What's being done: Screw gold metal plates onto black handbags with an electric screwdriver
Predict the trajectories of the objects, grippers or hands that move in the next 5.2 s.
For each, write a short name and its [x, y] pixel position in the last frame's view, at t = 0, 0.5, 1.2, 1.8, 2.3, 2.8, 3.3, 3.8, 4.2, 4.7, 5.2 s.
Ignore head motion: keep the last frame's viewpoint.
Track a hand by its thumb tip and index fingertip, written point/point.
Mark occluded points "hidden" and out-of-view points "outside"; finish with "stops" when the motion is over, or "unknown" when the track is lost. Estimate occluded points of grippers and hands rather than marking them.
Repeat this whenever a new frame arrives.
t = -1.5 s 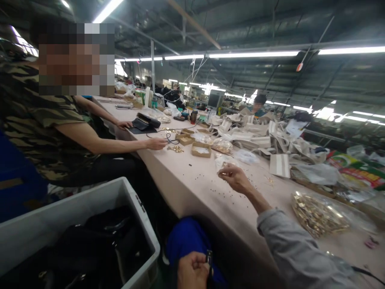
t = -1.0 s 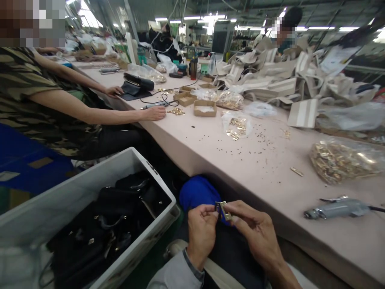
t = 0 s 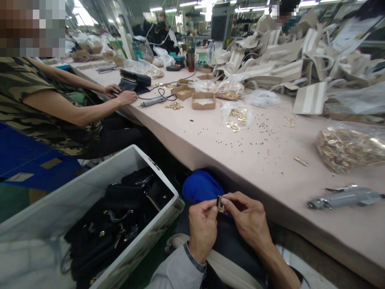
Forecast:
left hand: [218, 206]/[221, 200] [220, 206]/[226, 203] [223, 208]/[226, 202] [226, 211]/[228, 199] [226, 212]/[228, 200] [225, 211]/[225, 199] [224, 209]/[232, 206] [226, 208]/[229, 207] [225, 208]/[226, 208] stops

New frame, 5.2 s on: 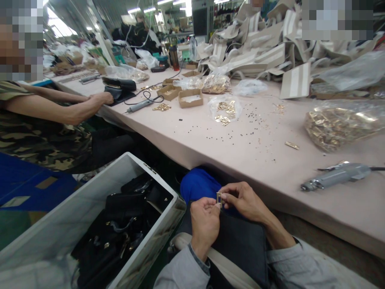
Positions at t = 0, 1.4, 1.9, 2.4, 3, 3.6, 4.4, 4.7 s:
gold metal plate: [219, 199] hidden [218, 191] [217, 191] [220, 189] stops
grey corded electric screwdriver: [337, 177] [337, 177] [338, 178] [351, 176] [295, 133] [289, 133] stops
black handbag with beige strap: [227, 249] hidden [226, 232] [224, 226] [228, 217] stops
right hand: [220, 195]/[219, 199] [248, 176]/[244, 174] [322, 175]/[359, 175] [351, 160]/[363, 157] [293, 117]/[295, 123] [286, 121]/[289, 125] stops

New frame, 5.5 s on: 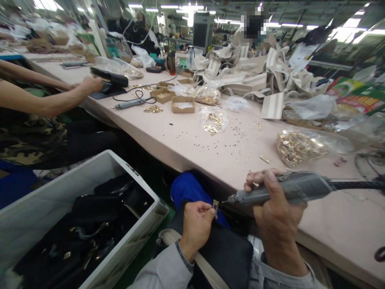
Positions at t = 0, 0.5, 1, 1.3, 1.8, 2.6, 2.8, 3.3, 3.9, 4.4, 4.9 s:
gold metal plate: [215, 207] [216, 209] [216, 208] [216, 208] [219, 215] [212, 198] [210, 196] [209, 192] stops
grey corded electric screwdriver: [283, 190] [267, 193] [263, 192] [260, 198] [249, 199] [311, 180] [305, 175] [287, 172] [286, 172] [285, 171] [298, 185]
black handbag with beige strap: [215, 253] [216, 257] [215, 257] [215, 257] [217, 260] [217, 225] [217, 223] [216, 218] [214, 217] [214, 217] [213, 231]
left hand: [215, 209]/[215, 211] [215, 211]/[215, 212] [215, 211]/[216, 214] [217, 211]/[217, 215] [220, 215]/[220, 223] [213, 200]/[211, 199] [211, 198]/[208, 197] [209, 194]/[208, 195] stops
right hand: [265, 174]/[268, 176] [252, 176]/[255, 178] [247, 176]/[249, 181] [232, 186]/[233, 190] [219, 207]/[229, 194] [312, 164]/[316, 169] [306, 160]/[307, 165] [290, 156]/[289, 165] [285, 158]/[289, 164] [285, 157]/[288, 164] [281, 168]/[289, 174]

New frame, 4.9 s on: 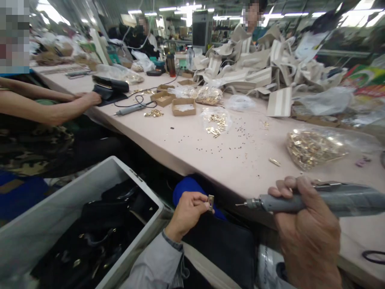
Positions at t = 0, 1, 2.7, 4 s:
gold metal plate: [211, 201] [204, 211] [207, 220] [212, 210]
grey corded electric screwdriver: [319, 201] [265, 219] [243, 231] [309, 187]
black handbag with beige strap: [220, 249] [211, 270] [215, 282] [218, 268]
left hand: [212, 205]/[212, 206] [205, 214]/[205, 216] [209, 228]/[216, 225] [214, 216]/[214, 224]
right hand: [296, 180]/[306, 185] [239, 198]/[248, 203] [202, 221]/[208, 224] [303, 183]/[312, 187]

